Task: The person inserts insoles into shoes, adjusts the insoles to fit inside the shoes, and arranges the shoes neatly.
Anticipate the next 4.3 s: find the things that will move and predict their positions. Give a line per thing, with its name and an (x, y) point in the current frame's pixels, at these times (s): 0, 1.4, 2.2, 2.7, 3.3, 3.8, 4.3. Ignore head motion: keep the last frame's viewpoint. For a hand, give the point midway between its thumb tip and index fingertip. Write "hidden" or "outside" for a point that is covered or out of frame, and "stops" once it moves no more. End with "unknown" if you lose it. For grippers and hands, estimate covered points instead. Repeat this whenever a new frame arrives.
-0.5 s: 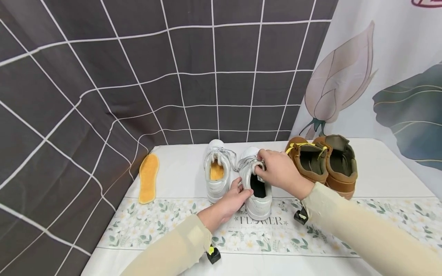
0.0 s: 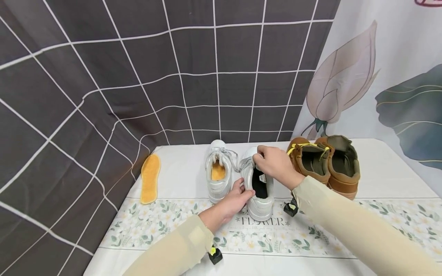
left hand: (251, 185) (251, 185) (223, 200) (170, 176) (158, 175) (161, 179) (162, 180)
right hand: (264, 159) (269, 173) stops

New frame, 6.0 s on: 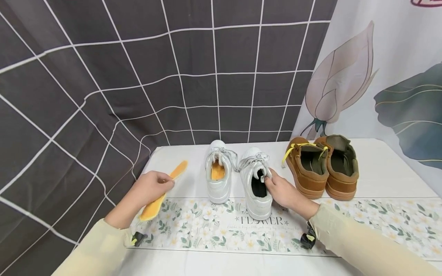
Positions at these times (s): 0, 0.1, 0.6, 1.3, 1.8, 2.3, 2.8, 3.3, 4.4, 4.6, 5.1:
yellow insole: (164, 192) (165, 193) (189, 195) (242, 203) (250, 197) (254, 203) (257, 194) (260, 189) (265, 198) stops
left hand: (174, 185) (176, 187) (198, 192) (248, 201) (253, 199) (262, 198) (256, 195) (260, 190) (265, 193) (264, 191) (266, 189)

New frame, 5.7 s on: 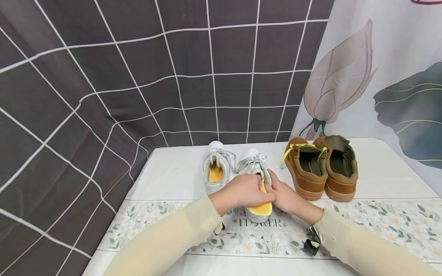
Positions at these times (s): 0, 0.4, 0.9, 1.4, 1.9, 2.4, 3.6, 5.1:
yellow insole: (262, 201) (264, 194) (262, 188) (260, 191) (262, 192) (264, 194) (259, 188) (257, 191)
left hand: (270, 196) (270, 204) (264, 200) (262, 195) (265, 191) (265, 189) (265, 212) (255, 194)

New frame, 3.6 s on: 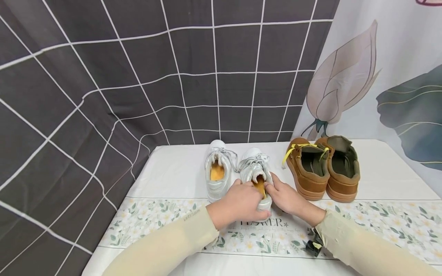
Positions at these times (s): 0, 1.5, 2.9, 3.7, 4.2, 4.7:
yellow insole: (260, 188) (259, 190) (263, 184) (242, 164) (212, 156) (193, 155)
white sneaker: (257, 182) (257, 186) (259, 180) (237, 161) (209, 152) (192, 152)
left hand: (266, 212) (257, 193) (249, 176) (218, 154) (186, 148) (173, 149)
right hand: (270, 175) (267, 178) (276, 170) (251, 153) (222, 143) (204, 143)

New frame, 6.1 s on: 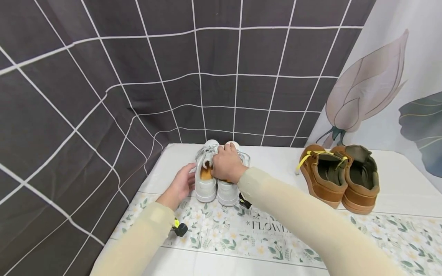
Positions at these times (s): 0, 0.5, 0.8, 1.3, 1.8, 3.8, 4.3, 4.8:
white sneaker: (229, 177) (229, 177) (229, 177) (229, 177) (229, 177) (239, 173) stops
left hand: (197, 165) (200, 165) (198, 166) (211, 169) (215, 170) (221, 176) stops
right hand: (219, 169) (219, 163) (235, 163) (291, 165) (339, 166) (351, 183) unknown

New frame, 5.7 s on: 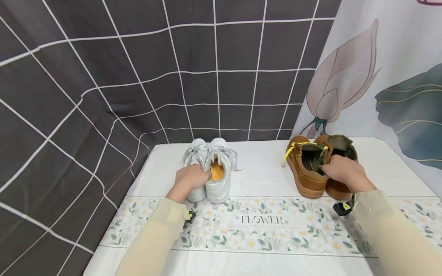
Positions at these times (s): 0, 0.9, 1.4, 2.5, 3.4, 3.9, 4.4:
white sneaker: (196, 169) (196, 169) (197, 169) (197, 170) (200, 168) (209, 168) (217, 168)
white sneaker: (218, 171) (217, 171) (218, 171) (218, 171) (222, 169) (231, 169) (239, 170)
brown shoe with yellow laces: (307, 166) (307, 166) (307, 167) (307, 166) (293, 167) (281, 167) (271, 168)
brown shoe with yellow laces: (339, 166) (339, 166) (339, 167) (339, 166) (325, 167) (311, 166) (300, 167)
left hand: (207, 174) (207, 174) (207, 174) (206, 175) (209, 175) (219, 174) (230, 174)
right hand: (331, 171) (330, 170) (330, 171) (331, 170) (317, 169) (304, 169) (293, 170)

